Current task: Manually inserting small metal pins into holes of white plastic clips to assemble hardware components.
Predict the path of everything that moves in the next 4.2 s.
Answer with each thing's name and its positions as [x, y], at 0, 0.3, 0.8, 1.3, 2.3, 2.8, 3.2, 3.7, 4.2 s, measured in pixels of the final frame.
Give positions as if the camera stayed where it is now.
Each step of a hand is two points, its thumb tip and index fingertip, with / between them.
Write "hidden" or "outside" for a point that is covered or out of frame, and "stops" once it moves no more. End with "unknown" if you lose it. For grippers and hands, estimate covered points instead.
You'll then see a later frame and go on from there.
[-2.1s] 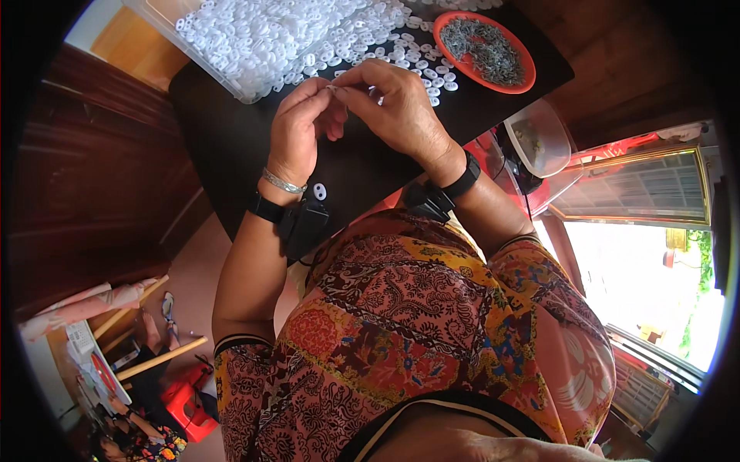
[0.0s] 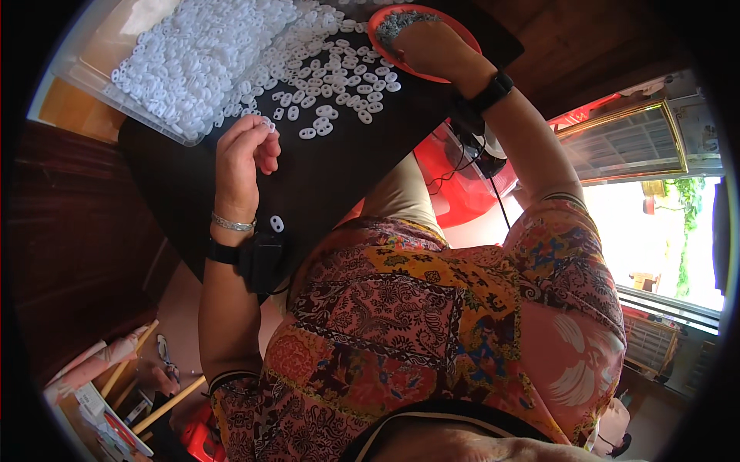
small white plastic clip insert: hidden [265, 123] [279, 123] [280, 122] [283, 121] [265, 113] [251, 108] [228, 112] hidden
right hand: [406, 50]/[404, 50] [414, 41]/[414, 39] [350, 55]/[343, 54] [284, 97]/[282, 101] [278, 105]/[284, 112] [275, 113]/[283, 116] [278, 116]/[277, 108] [293, 218]/[286, 211] [305, 153]/[292, 142]

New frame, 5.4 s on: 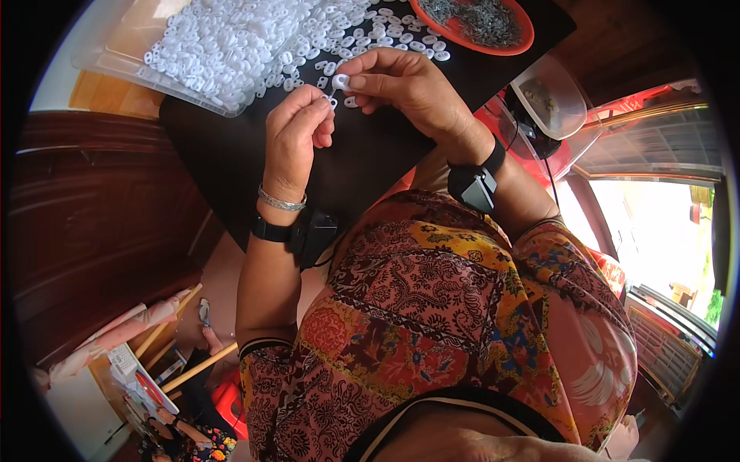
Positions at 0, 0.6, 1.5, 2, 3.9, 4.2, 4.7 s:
white oval two-hole clip shell: [341, 82] [344, 85] [341, 93] [343, 101] [344, 92] stops
left hand: [323, 98]/[329, 117] [328, 101]/[334, 114] [330, 100]/[341, 109] [330, 97]/[342, 110] [337, 104]/[344, 112] [340, 110]/[340, 119] [342, 111]/[342, 123]
right hand: [356, 81]/[341, 75] [354, 85]/[341, 79] [341, 116]/[336, 90] [342, 120]/[338, 94] [353, 97]/[338, 86] [355, 96]/[343, 86] [356, 105]/[345, 90]

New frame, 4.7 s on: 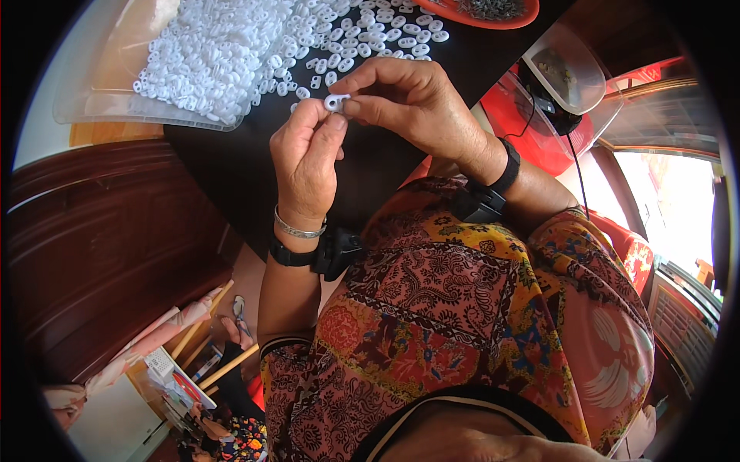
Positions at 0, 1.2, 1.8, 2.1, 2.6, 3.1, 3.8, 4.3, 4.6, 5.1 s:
small white plastic clip insert: hidden [347, 117] [352, 123] [351, 124] [347, 122] [353, 133] hidden hidden hidden hidden
white oval two-hole clip shell: [336, 103] [343, 104] [349, 108] [352, 111] [346, 109] [352, 123] hidden hidden hidden hidden
left hand: [338, 115]/[341, 127] [341, 124]/[328, 99] [352, 129]/[338, 98] [352, 129]/[340, 100] [350, 127]/[334, 100] [355, 139]/[338, 113] [257, 125]/[257, 108] [227, 106]/[236, 103] [249, 96]/[259, 95] [274, 95]/[305, 96]
right hand: [351, 108]/[337, 93] [357, 127]/[335, 95] [363, 134]/[341, 104] [363, 133]/[344, 105] [359, 126]/[337, 103] [367, 136]/[347, 120] outside [315, 71]/[301, 63] [324, 72]/[316, 65] [290, 93]/[276, 86]

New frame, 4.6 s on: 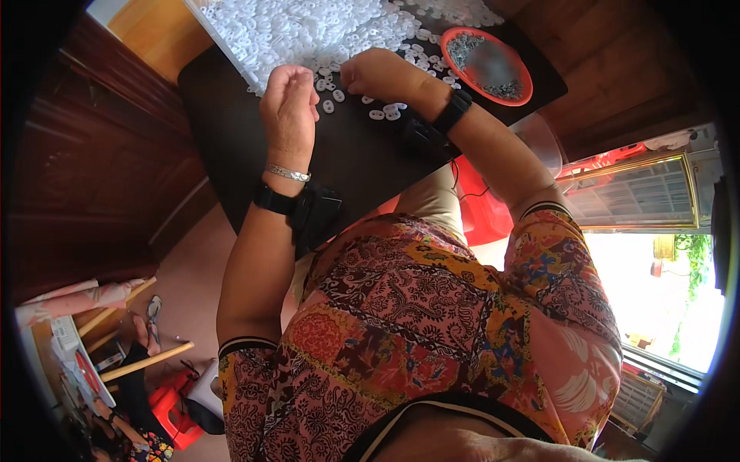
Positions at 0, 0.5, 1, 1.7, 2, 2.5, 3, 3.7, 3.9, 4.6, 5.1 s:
small white plastic clip insert: hidden hidden [349, 89] [362, 112] [352, 99] stops
left hand: [307, 71]/[312, 76] [327, 80]/[349, 94] [347, 93]/[355, 103] [356, 106]/[366, 120] [349, 98]/[359, 110] [340, 96]/[344, 108] stops
right hand: [352, 90]/[347, 82] [343, 84]/[335, 74] [359, 95]/[353, 85] [400, 79]/[395, 72] [469, 59]/[469, 58] [466, 68]/[467, 68] [477, 63]/[477, 62] [466, 67]/[467, 68] [474, 65]/[474, 63] [483, 58]/[479, 55] [474, 55]/[478, 58]

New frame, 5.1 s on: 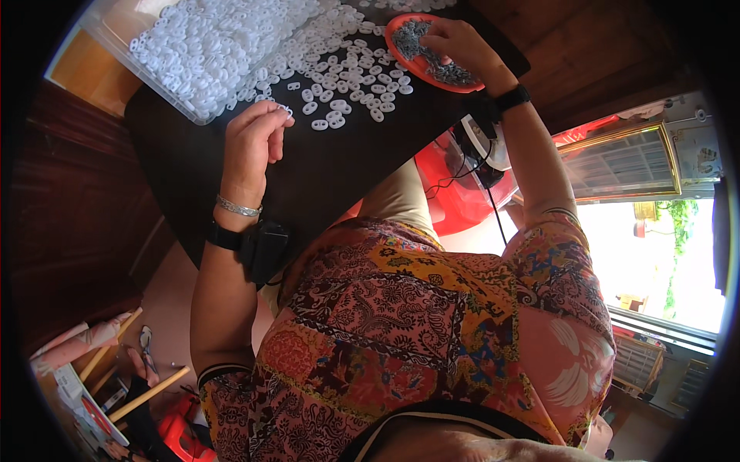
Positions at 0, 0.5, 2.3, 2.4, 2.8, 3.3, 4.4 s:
small white plastic clip insert: [286, 111] [291, 109] hidden hidden [305, 113] [307, 115] [287, 109]
small metal pin: hidden hidden hidden hidden [307, 106] hidden [283, 102]
right hand: [424, 41]/[430, 44] [381, 48]/[378, 46] [319, 106]/[311, 95] [321, 104]/[313, 94] [316, 112]/[308, 102] [317, 111]/[310, 102] [293, 103]/[285, 102]

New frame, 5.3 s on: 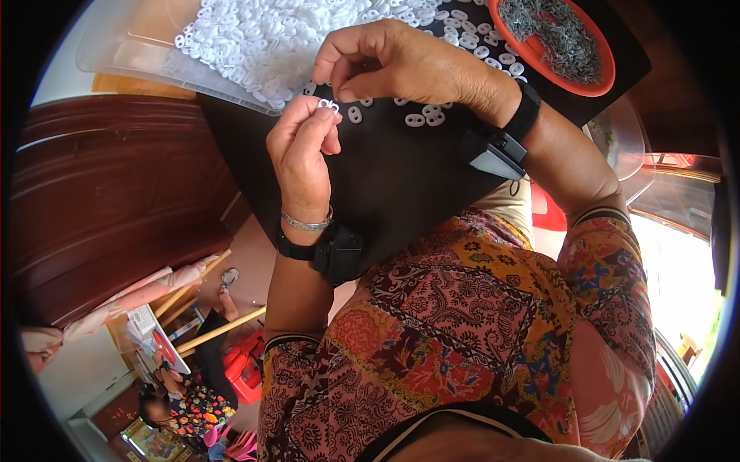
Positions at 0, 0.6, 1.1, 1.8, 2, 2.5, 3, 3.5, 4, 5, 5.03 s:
small white plastic clip insert: [328, 106] [335, 108] [342, 111] [342, 107] [344, 110] [322, 106] [319, 102] [317, 100] [315, 100] [329, 99] [328, 100]
white oval two-hole clip shell: hidden hidden hidden hidden hidden [363, 94] [334, 88] [327, 90] [339, 99] [327, 88] [327, 91]
left hand: [323, 109]/[336, 119] [334, 112]/[339, 121] [340, 115]/[342, 125] [341, 107]/[350, 119] [344, 112]/[350, 123] [317, 107]/[327, 120] [311, 105]/[328, 110] [308, 104]/[326, 109] [302, 104]/[325, 110] [324, 100]/[338, 106] [324, 101]/[338, 106]
right hand: [343, 97]/[326, 90] [347, 99]/[329, 87] [354, 101]/[337, 92] [347, 99]/[334, 92] [349, 92]/[336, 86] [368, 97]/[357, 86] [341, 92]/[325, 86] [333, 81]/[331, 81] [341, 94]/[335, 94] [336, 86]/[328, 79] [336, 88]/[327, 81]

